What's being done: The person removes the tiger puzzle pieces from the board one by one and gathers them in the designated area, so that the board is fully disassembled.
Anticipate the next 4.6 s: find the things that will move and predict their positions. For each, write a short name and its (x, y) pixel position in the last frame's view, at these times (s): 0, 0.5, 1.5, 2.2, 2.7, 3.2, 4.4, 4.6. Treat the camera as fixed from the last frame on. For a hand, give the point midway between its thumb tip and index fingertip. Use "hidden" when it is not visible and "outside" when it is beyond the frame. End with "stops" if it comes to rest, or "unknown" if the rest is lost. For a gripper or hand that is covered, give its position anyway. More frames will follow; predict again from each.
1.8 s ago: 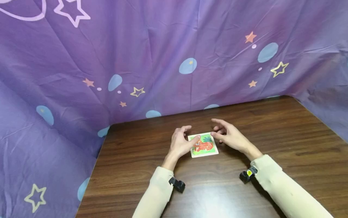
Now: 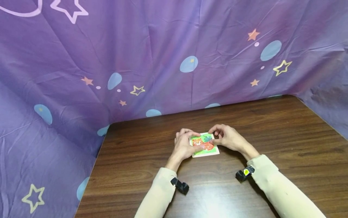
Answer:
green puzzle corner piece with blue leaves: (207, 137) (206, 137) (213, 130) (240, 127) (249, 130) stops
right hand: (213, 138) (213, 137) (218, 130) (245, 126) (255, 129) (253, 130) (254, 127) (254, 124)

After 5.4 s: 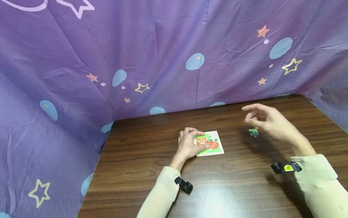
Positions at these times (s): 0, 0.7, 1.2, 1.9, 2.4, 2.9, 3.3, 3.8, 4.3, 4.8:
right hand: (247, 115) (223, 129) (220, 135) (221, 140) stops

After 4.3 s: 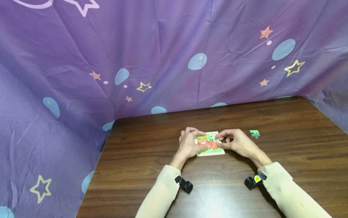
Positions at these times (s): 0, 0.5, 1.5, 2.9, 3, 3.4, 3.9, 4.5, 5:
orange and green puzzle edge piece: (215, 142) (215, 140) (238, 124) (259, 137) (259, 140) (259, 142) stops
right hand: (221, 140) (221, 139) (244, 123) (265, 136) (265, 138) (264, 140) stops

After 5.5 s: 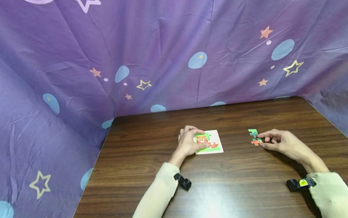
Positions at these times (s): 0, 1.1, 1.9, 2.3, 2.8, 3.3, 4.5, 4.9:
right hand: (262, 140) (259, 130) (224, 130) (220, 138) (220, 145) stops

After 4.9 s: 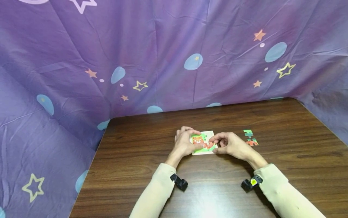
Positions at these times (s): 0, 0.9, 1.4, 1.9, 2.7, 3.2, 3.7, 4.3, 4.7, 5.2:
orange and green puzzle corner piece: (211, 147) (212, 145) (223, 134) (243, 126) (258, 139) (259, 149) stops
right hand: (216, 146) (217, 144) (227, 134) (247, 125) (261, 138) (261, 148) stops

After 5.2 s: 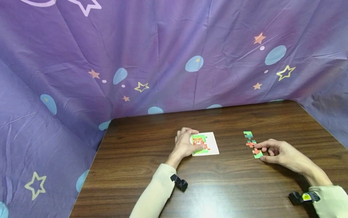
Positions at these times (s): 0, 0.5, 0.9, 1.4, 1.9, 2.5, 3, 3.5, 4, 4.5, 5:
right hand: (260, 152) (260, 152) (260, 151) (257, 138) (238, 127) (217, 129) (210, 134) (210, 139) stops

